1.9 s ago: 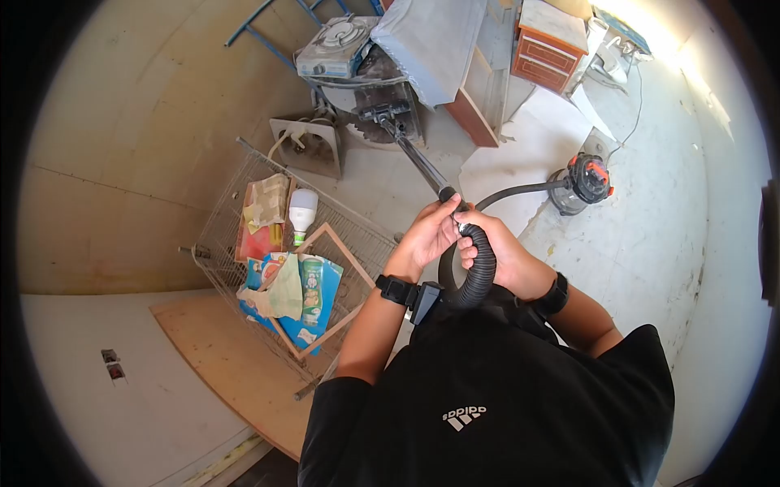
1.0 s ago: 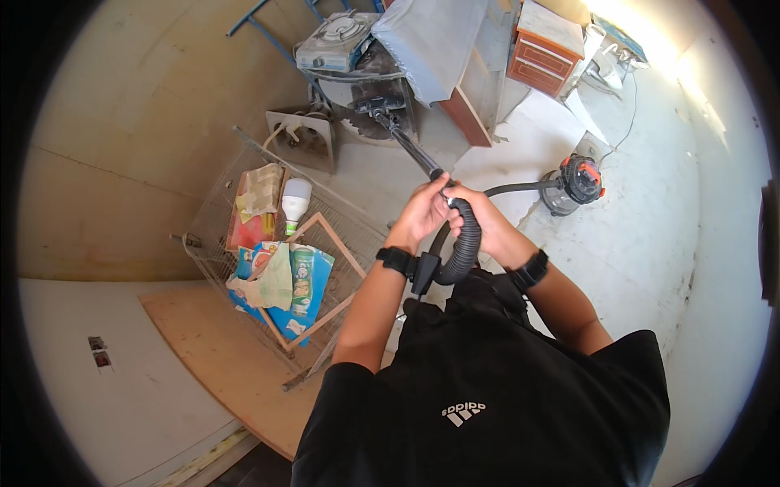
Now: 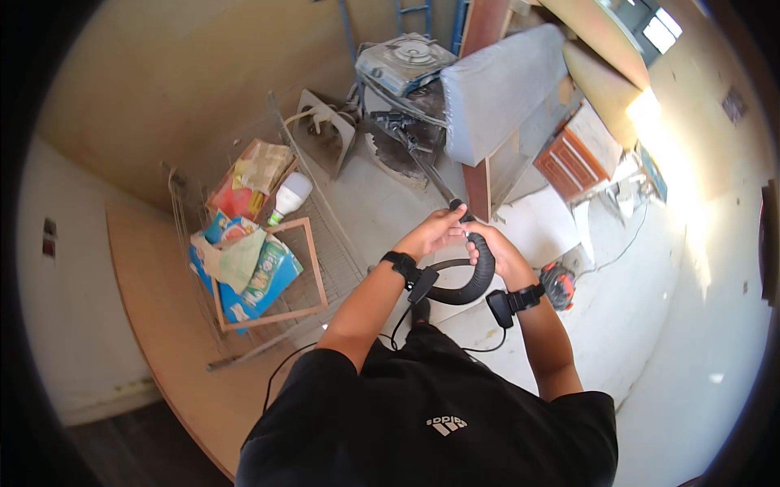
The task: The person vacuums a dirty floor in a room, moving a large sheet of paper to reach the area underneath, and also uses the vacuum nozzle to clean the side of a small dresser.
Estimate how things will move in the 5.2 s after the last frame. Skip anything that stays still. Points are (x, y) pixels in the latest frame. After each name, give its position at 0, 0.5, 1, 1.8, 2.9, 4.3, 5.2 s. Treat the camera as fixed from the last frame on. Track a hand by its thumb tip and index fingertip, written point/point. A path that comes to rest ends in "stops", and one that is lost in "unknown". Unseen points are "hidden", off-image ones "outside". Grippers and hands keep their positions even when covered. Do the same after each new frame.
vacuum wand with floor nozzle and hose: (433, 178) (405, 181) (349, 200) (340, 140) (383, 151) (406, 217) (469, 250)
left hand: (460, 205)/(467, 213) (366, 224)/(377, 216) (329, 247)/(338, 236) (279, 275)/(286, 265) unknown
right hand: (465, 217)/(466, 224) (446, 228)/(451, 234) (387, 248)/(396, 256) (369, 138)/(367, 149) (419, 157)/(416, 171) (460, 269)/(452, 281) (516, 310)/(520, 319)

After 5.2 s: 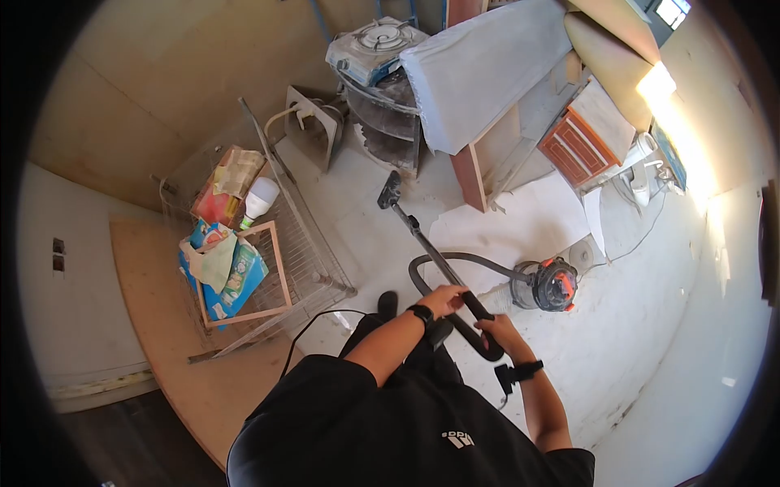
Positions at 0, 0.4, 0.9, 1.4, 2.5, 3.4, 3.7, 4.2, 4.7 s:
vacuum wand with floor nozzle and hose: (433, 253) (417, 243) (406, 257) (461, 323) (418, 263) (387, 168) (366, 141) (359, 131) (371, 134)
left hand: (469, 288)/(466, 290) (465, 285)/(465, 287) (448, 289)/(445, 293) (515, 359)/(511, 364) (465, 294)/(466, 297) (435, 185)/(430, 194) (414, 151)/(409, 161) (402, 137)/(395, 148) (424, 139)/(416, 149)
right hand: (481, 325)/(487, 335) (476, 320)/(483, 328) (455, 327)/(468, 321) (529, 393)/(540, 390) (477, 334)/(482, 340) (482, 240)/(490, 231) (454, 200)/(464, 192) (433, 179)/(444, 172) (462, 186)/(473, 175)

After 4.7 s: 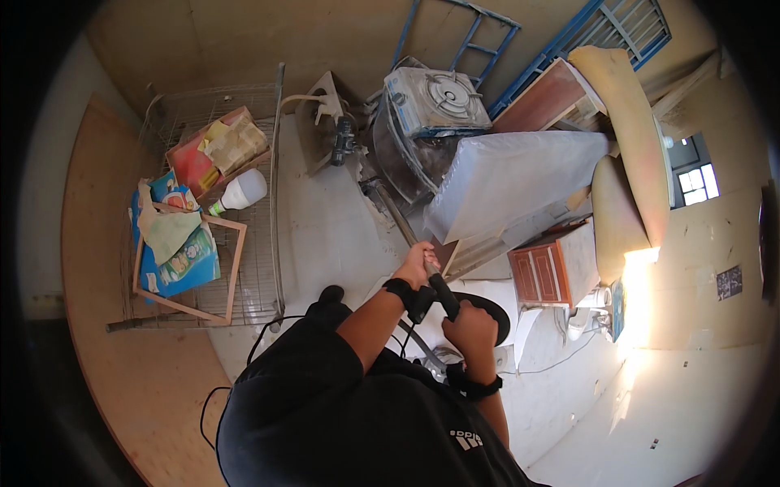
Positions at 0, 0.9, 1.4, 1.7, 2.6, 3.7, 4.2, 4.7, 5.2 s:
vacuum wand with floor nozzle and hose: (395, 214) (370, 204) (340, 194) (348, 211) (417, 382) (358, 334) (372, 306) (393, 290) (388, 312)
left hand: (436, 242)/(425, 248) (410, 224)/(400, 232) (376, 208)/(368, 217) (385, 229)/(378, 236) (434, 402)/(431, 405) (294, 327)/(300, 323) (291, 315)/(291, 308) (295, 310)/(294, 308) (300, 307)/(292, 307)
right hand: (454, 320)/(467, 314) (428, 296)/(441, 291) (395, 261)/(406, 256) (405, 281)/(417, 276) (437, 444)/(437, 449) (348, 359)/(341, 365) (349, 348)/(349, 355) (374, 329)/(371, 334) (371, 363)/(371, 368)

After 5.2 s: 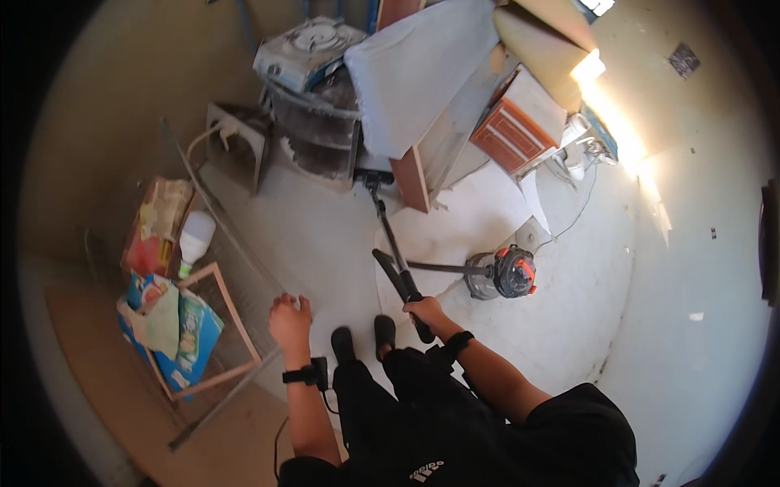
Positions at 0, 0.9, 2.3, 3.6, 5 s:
vacuum wand with floor nozzle and hose: (391, 240) (393, 199) (353, 235) (314, 252) (344, 247)
right hand: (409, 300)/(413, 306) (394, 221)/(397, 223) (369, 289)/(371, 291) (335, 312)/(336, 312) (360, 304)/(366, 305)

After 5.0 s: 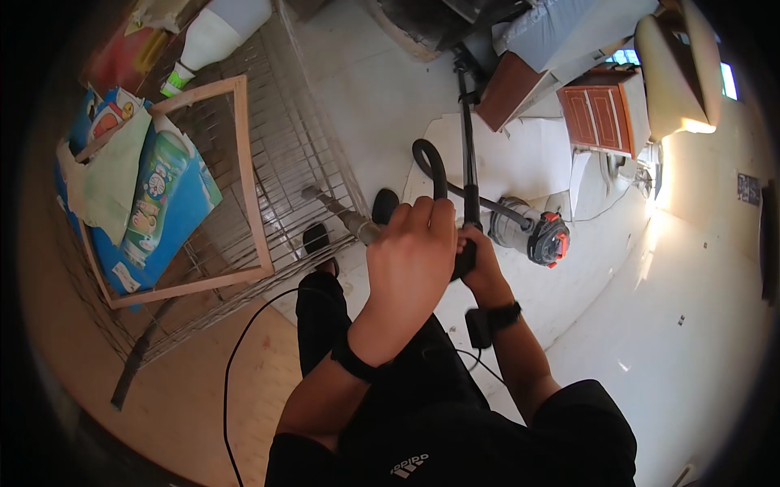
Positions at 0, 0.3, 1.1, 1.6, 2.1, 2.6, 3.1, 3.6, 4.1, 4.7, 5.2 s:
vacuum wand with floor nozzle and hose: (468, 146) (456, 184) (467, 164) (453, 175) (483, 149) (499, 149) (488, 206) (483, 195) (467, 191) (472, 193) (474, 311)
left hand: (439, 207)/(436, 210) (444, 212)/(441, 212) (442, 209)/(441, 207) (441, 209)/(440, 208) (443, 208)/(442, 206) (444, 210)/(441, 209) (445, 209)/(443, 210) (447, 207)/(445, 203) (446, 209)/(445, 207) (440, 205)/(433, 204) (428, 189)/(414, 187)
right hand: (462, 235)/(467, 238) (460, 295)/(457, 295) (457, 245)/(460, 248) (443, 277)/(444, 276) (465, 225)/(468, 231) (504, 231)/(500, 225) (508, 340)/(518, 327) (490, 322)/(496, 311) (460, 321)/(470, 313) (467, 317)/(476, 313) (505, 411)/(510, 398)

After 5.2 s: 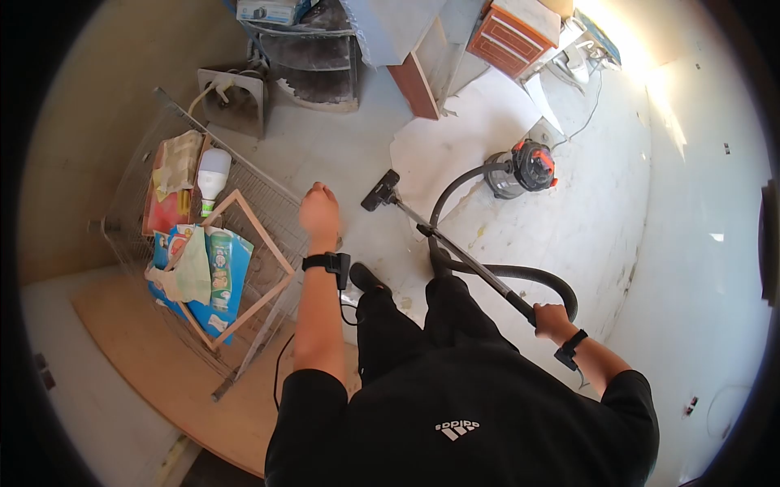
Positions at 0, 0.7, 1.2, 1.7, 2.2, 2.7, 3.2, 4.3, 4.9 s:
vacuum wand with floor nozzle and hose: (453, 250) (484, 254) (509, 329) (522, 337) (577, 261) (533, 344) (571, 292) (522, 306) (587, 279)
left hand: (323, 184)/(319, 187) (521, 280)/(519, 259) (532, 316)/(523, 310) (554, 329)/(545, 325) (600, 268)/(593, 262) (578, 325)/(570, 322) (569, 324)/(562, 318) (556, 343)/(549, 342) (576, 313)/(569, 311)
right hand: (539, 326)/(538, 311) (567, 286)/(562, 274) (577, 287)/(570, 282) (570, 304)/(567, 291) (622, 228)/(619, 218) (569, 307)/(567, 294) (634, 272)/(637, 256) (594, 280)/(591, 265) (649, 274)/(651, 265)

